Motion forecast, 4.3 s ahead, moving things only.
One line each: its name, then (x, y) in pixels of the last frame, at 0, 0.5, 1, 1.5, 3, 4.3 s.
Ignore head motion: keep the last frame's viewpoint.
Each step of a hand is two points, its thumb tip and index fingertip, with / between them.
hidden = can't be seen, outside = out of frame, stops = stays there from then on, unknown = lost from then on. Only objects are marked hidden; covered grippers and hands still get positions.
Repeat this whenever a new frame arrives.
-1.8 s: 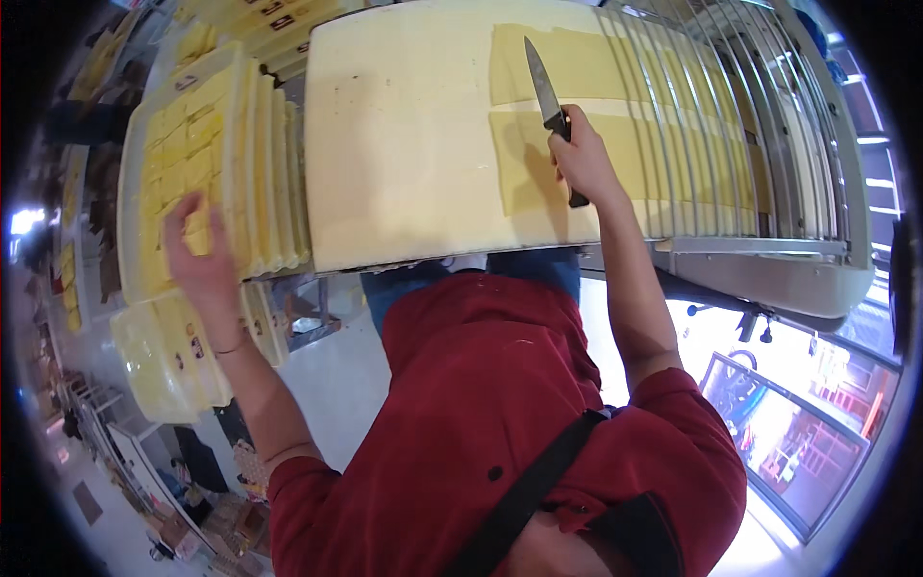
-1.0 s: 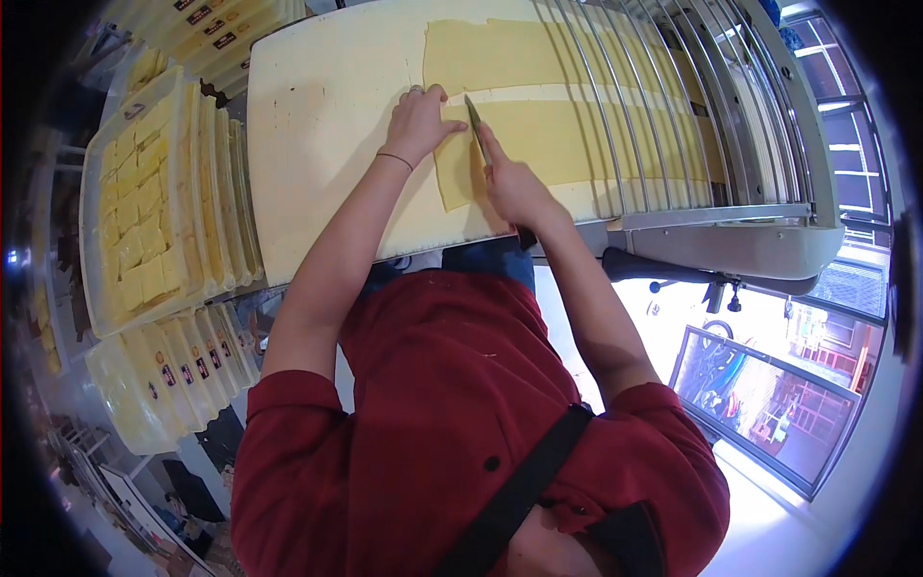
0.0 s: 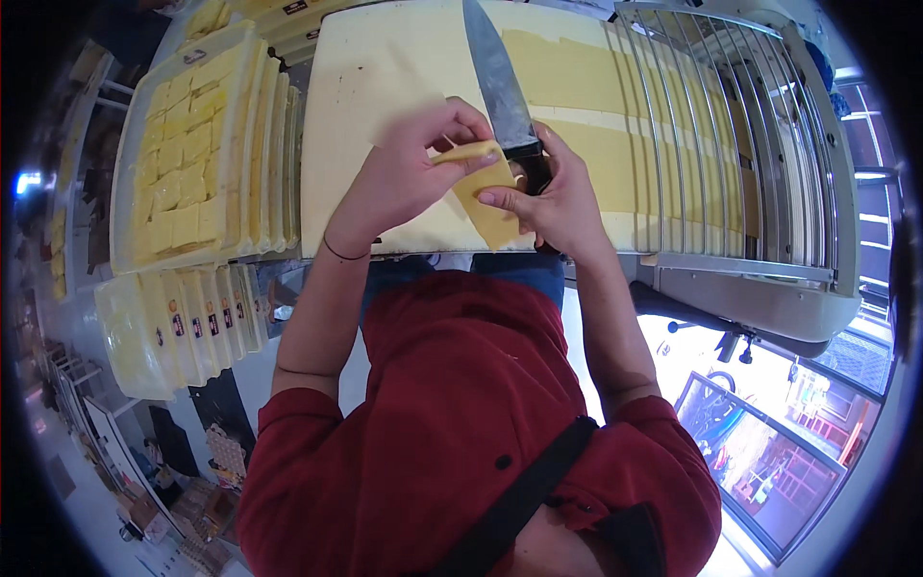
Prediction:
kitchen knife with black handle: (512, 123) (591, 116) (587, 116) (524, 119) (509, 168) (536, 102)
yellow dough strip: (486, 188) (532, 168) (523, 175) (488, 181) (448, 183) hidden
left hand: (481, 156)/(483, 132) (481, 218)/(488, 209) (375, 258)/(375, 256) (287, 325)/(278, 303) (413, 208)/(402, 188) (365, 217)/(354, 209)
right hand: (486, 188)/(517, 137) (531, 171)/(562, 112) (527, 166)/(557, 105) (491, 192)/(501, 118) (521, 199)/(523, 152) (508, 168)/(515, 121)

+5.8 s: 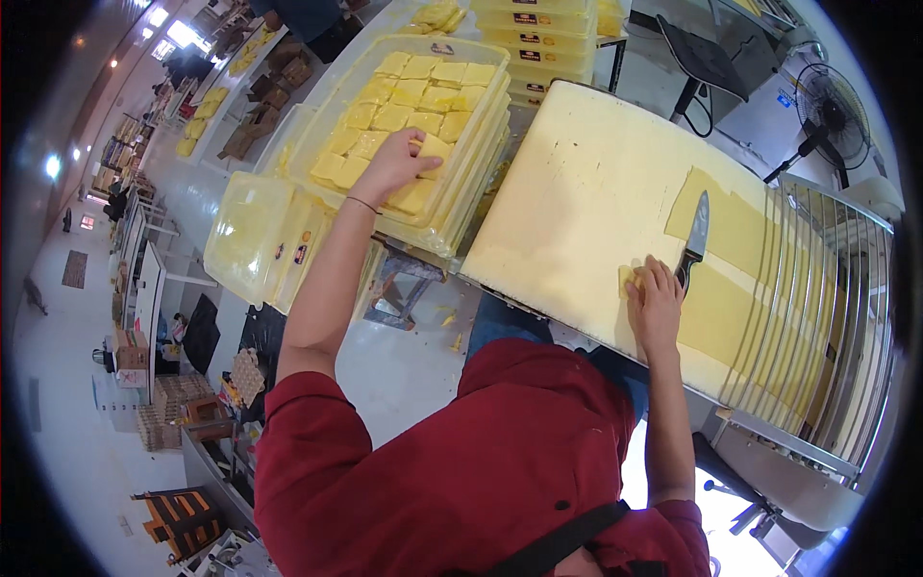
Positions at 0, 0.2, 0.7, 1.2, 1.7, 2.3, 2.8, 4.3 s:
kitchen knife with black handle: (695, 242) (695, 242) (698, 232) (706, 252) (708, 215) (688, 279) (735, 340) (638, 298)
yellow dough strip: (684, 205) (684, 205) (684, 205) (684, 205) (684, 205) (684, 205) (684, 208) (605, 284)
small yellow dough square: (433, 153) (437, 150) (422, 127) hidden hidden hidden hidden hidden
small yellow dough square: (630, 281) (637, 283) (482, 127) (435, 103) hidden hidden hidden hidden
left hand: (437, 158)/(429, 150) (437, 152)/(424, 132) (489, 134)/(491, 131) (446, 117)/(429, 92) (580, 257)/(581, 228) (581, 255)/(582, 228) (685, 196)/(684, 177) (554, 273)/(550, 261)
right hand: (633, 287)/(642, 270) (634, 280)/(643, 271) (663, 257)/(686, 239) (694, 272)/(707, 264) (707, 224)/(719, 200) (683, 294)/(700, 264) (719, 372)/(736, 332) (629, 343)/(641, 303)

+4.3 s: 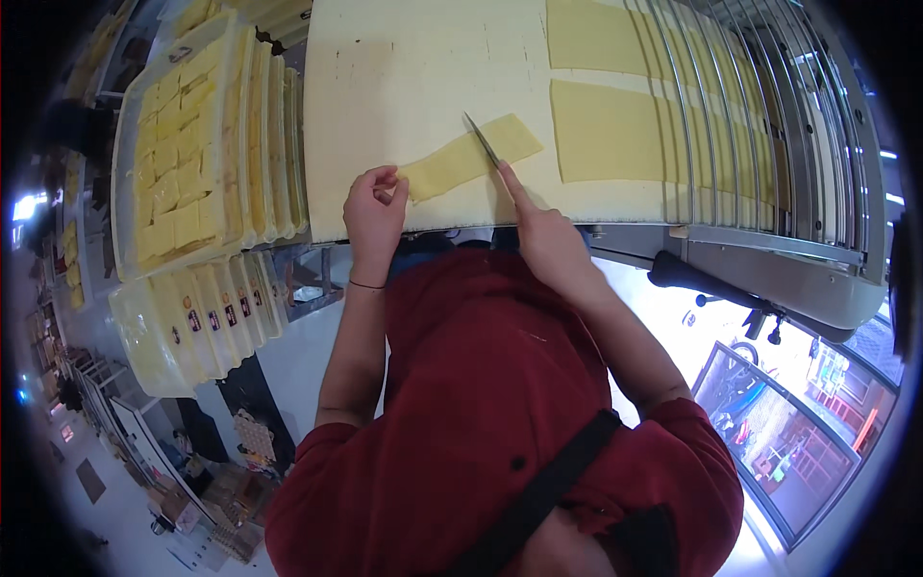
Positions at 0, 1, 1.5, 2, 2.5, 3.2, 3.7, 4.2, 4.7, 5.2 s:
kitchen knife with black handle: (495, 162) (538, 97) (538, 97) (538, 97) (538, 97) (538, 97) (550, 106) (527, 93) (504, 107) (505, 106)
small yellow dough square: hidden (280, 200) (184, 186) (167, 194) (167, 194) (167, 194) hidden hidden hidden hidden
small yellow dough square: hidden (469, 161) (460, 159) (425, 142) (163, 143) (163, 152) hidden hidden hidden hidden
small yellow dough square: hidden (505, 144) (503, 142) (500, 139) (498, 137) (330, 150) (157, 189) hidden hidden hidden
left hand: (402, 181)/(392, 171) (302, 173)/(284, 165) (196, 183)/(197, 144) (314, 138)/(280, 92) (178, 126)/(170, 117) (334, 137)/(329, 117) (165, 194)/(148, 177) (343, 119)/(339, 95) (450, 132)/(433, 101) (450, 131)/(433, 102)
right hand: (523, 209)/(512, 159) (509, 140)/(516, 97) (476, 150)/(472, 128) (439, 142)/(437, 128) (499, 144)/(502, 113) (416, 127)/(415, 109) (551, 115)/(575, 98) (514, 125)/(533, 99) (492, 149)/(503, 120) (491, 151)/(506, 118)

